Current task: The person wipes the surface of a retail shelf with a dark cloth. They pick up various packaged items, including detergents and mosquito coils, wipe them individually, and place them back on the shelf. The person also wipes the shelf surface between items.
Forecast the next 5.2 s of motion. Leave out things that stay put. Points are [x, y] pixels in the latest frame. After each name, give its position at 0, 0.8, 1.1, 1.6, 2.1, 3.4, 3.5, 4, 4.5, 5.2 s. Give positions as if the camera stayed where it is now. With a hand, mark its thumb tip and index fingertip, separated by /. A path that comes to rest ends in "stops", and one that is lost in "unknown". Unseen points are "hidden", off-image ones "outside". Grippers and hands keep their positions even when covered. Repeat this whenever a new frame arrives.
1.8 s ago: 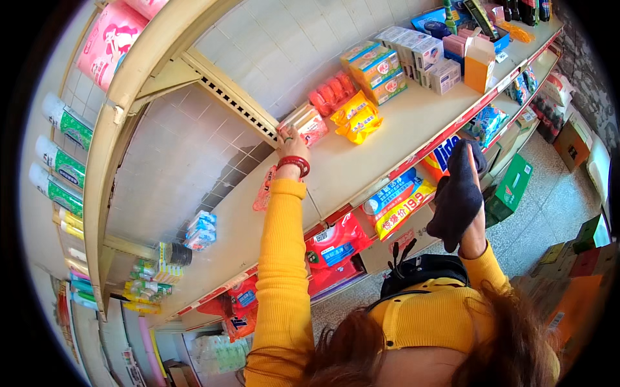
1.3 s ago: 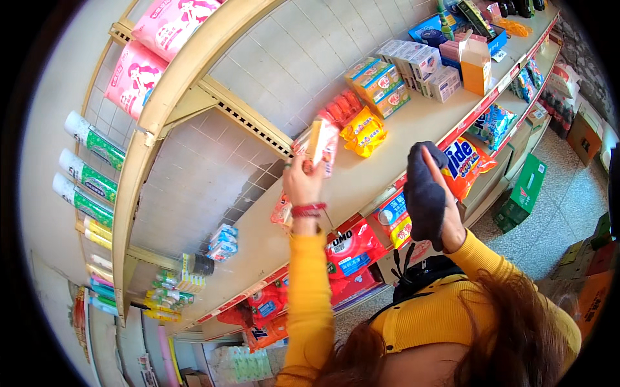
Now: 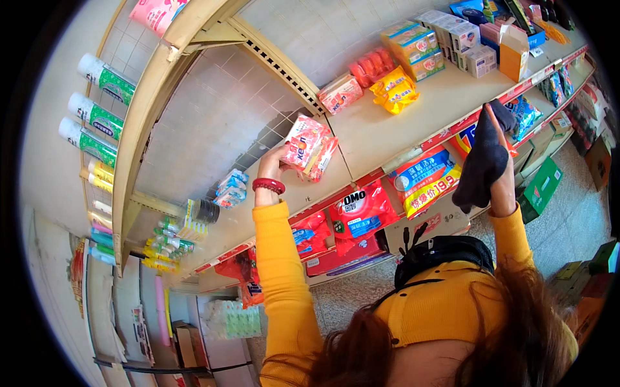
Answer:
dark cloth: [482, 160] [516, 175] [492, 174] [479, 171] [494, 181] [497, 174] [501, 176] [556, 227] [489, 143] [530, 236]
pink soap pack: [342, 96] [347, 91] [347, 88] [482, 129] [467, 183] [309, 137] [307, 138] [299, 142] stops
pink soap pack: [336, 88] [336, 88] [336, 88] [336, 88] [336, 88] [336, 88] [336, 88] [335, 93] [404, 99] [517, 223]
left hand: [286, 143]/[292, 145] [345, 95]/[335, 88] [343, 98]/[338, 93] [460, 170]/[467, 143] [468, 194]/[468, 172] [327, 137]/[317, 128] [325, 100]/[316, 92] [334, 90]/[327, 92] [393, 111]/[384, 99] [517, 242]/[508, 220]
right hand: [480, 138]/[484, 113] [520, 144]/[516, 144] [496, 143]/[488, 141] [483, 146]/[493, 121] [499, 153]/[490, 141] [513, 133]/[509, 128] [517, 146]/[513, 137] [571, 215]/[565, 210] [503, 139]/[485, 133] [538, 226]/[552, 212]

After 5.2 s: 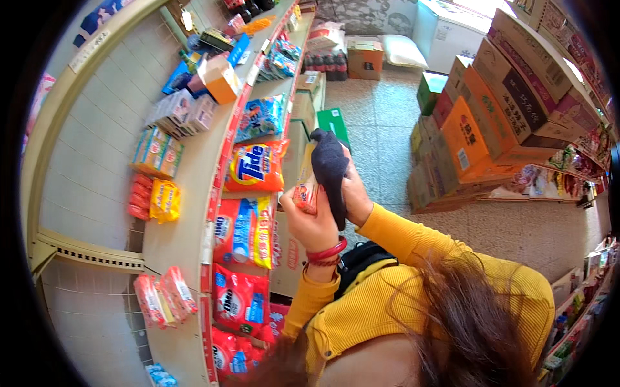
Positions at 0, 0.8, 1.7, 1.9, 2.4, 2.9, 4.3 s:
dark cloth: [330, 172] [448, 153] [160, 239] [159, 247] [158, 247] [189, 247] [308, 143]
pink soap pack: [308, 181] [426, 157] outside outside outside [147, 338] [134, 245]
left hand: [320, 189]/[299, 188] [429, 175]/[412, 157] outside outside outside [173, 353]/[151, 355] [140, 265]/[127, 250]
right hand: [326, 161]/[326, 140] [442, 143]/[436, 133] [149, 235]/[134, 220] [146, 246]/[131, 229] [161, 255]/[150, 252] [182, 254]/[171, 253] [323, 128]/[308, 134]

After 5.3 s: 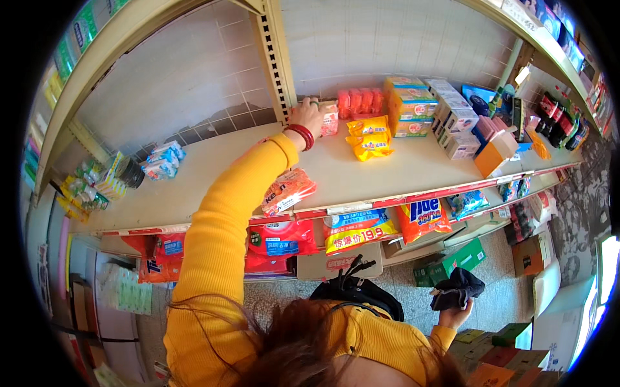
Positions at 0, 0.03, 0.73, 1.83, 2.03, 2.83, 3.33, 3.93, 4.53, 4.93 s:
dark cloth: [457, 288] [457, 290] [456, 289] [453, 283] [453, 292] [444, 268] [449, 289] [447, 285] [441, 281] [445, 300]
pink soap pack: [268, 159] [268, 159] [268, 159] [318, 119] [318, 119] [316, 124] [316, 124] [316, 124] [316, 124] hidden
pink soap pack: hidden hidden hidden hidden hidden [276, 159] [319, 90] [316, 99] stops
pink soap pack: [289, 191] [289, 191] [289, 191] [289, 191] [289, 191] [289, 191] [289, 191] [298, 186] [303, 159] [321, 125]
left hand: [318, 119]/[323, 105] [319, 120]/[324, 105] [319, 119]/[318, 95] [318, 115]/[331, 102] [317, 116]/[330, 103] [269, 174]/[271, 140] [321, 89]/[328, 74] [300, 204]/[304, 163] [303, 168]/[301, 142] [319, 125]/[320, 114]
right hand: [470, 298]/[464, 286] [470, 300]/[464, 289] [468, 297]/[462, 286] [465, 290]/[459, 279] [467, 298]/[459, 287] [458, 273]/[449, 264] [462, 294]/[455, 282] [460, 290]/[452, 279] [455, 285]/[447, 273] [456, 304]/[451, 294]

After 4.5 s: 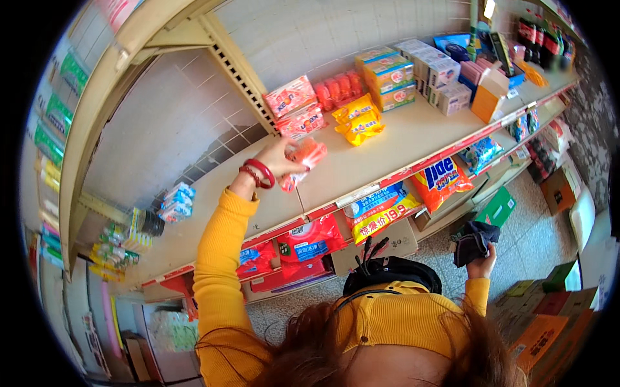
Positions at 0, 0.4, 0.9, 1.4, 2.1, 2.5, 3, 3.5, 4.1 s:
dark cloth: [475, 242] [484, 260] [479, 252] [481, 259] [489, 234] [491, 199] [420, 173] [347, 230] [307, 256]
pink soap pack: [303, 162] [311, 124] [310, 124] [299, 124] [314, 127] [307, 135] stops
left hand: [303, 171]/[296, 146] [308, 124]/[306, 114] [299, 103]/[303, 86] [283, 100]/[279, 79] [302, 141]/[302, 116] [319, 186]/[305, 161] [261, 311]/[245, 305] [189, 256]/[182, 246] [178, 218]/[170, 212]
right hand: [489, 243]/[479, 233] [495, 262]/[489, 253] [491, 254]/[485, 245] [494, 260]/[488, 252] [503, 240]/[495, 228] [510, 210]/[497, 190] [445, 172]/[422, 165] [365, 225]/[344, 201] [322, 265]/[307, 248]

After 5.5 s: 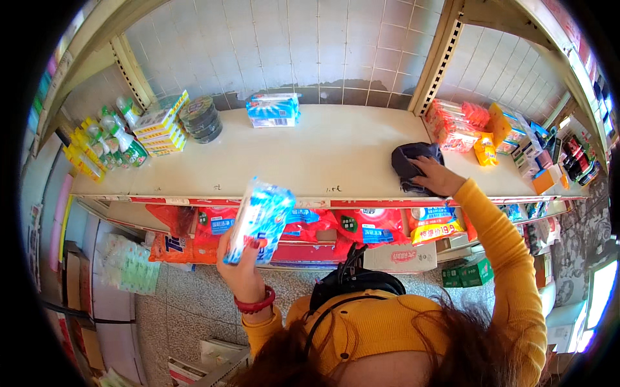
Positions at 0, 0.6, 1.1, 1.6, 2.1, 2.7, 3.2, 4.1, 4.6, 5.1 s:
dark cloth: [416, 165] [337, 127] [441, 176] [480, 333] [492, 300] [394, 188] [269, 218] [504, 262] [489, 298] [482, 254]
blue soap pack: [260, 222] [202, 264] [371, 105] [395, 106] [402, 102] stops
blue soap pack: [272, 113] [272, 113] [272, 113] [272, 113] [282, 111] [300, 156] [238, 239] [399, 116] [404, 119] [404, 119]
blue soap pack: [274, 99] [274, 99] [274, 99] [274, 99] [274, 99] [274, 99] [274, 99] [274, 99] [274, 99] [283, 107]
left hand: [254, 242]/[237, 224] [197, 280]/[186, 270] [363, 109]/[356, 92] [392, 108]/[384, 97] [264, 118]/[266, 95] [274, 171]/[271, 153] [246, 247]/[234, 231] [387, 119]/[380, 105] [378, 110]/[368, 92] [276, 112]/[275, 99]
right hand: [413, 183]/[407, 160] [318, 137]/[326, 123] [448, 180]/[444, 168] [481, 336]/[490, 325] [503, 301]/[501, 288] [384, 226]/[379, 203] [287, 233]/[273, 210] [511, 265]/[515, 258] [501, 299]/[502, 294] [487, 261]/[492, 253]

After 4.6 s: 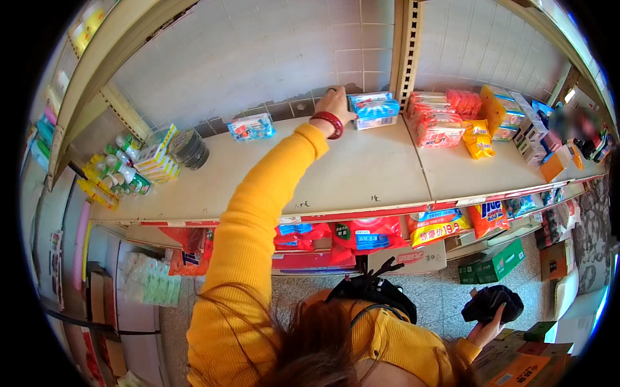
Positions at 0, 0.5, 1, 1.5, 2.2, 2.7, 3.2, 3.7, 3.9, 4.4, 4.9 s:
dark cloth: [492, 304] [476, 260] [333, 184] [403, 208] [479, 249] [467, 238] [466, 231] [376, 168] [311, 171] [271, 143] [240, 158]
blue soap pack: [252, 128] [258, 128] [296, 150] [374, 197] [378, 102] [375, 103] stops
left hand: [353, 115]/[340, 98] [255, 133]/[253, 120] [309, 195]/[314, 176] [361, 211]/[353, 185] [371, 120]/[373, 105] [369, 119]/[373, 102] [368, 128]/[368, 103] [250, 191]/[232, 172] [207, 235]/[192, 222] [166, 282]/[157, 273] [163, 185]/[157, 172]
right hand: [505, 306]/[508, 299] [480, 269]/[489, 258] [324, 226]/[307, 186] [409, 214]/[419, 181] [476, 250]/[497, 236] [462, 243]/[480, 224] [461, 235]/[479, 211] [377, 185]/[367, 168] [319, 182]/[305, 168] [269, 152]/[259, 143] [240, 173]/[234, 160]

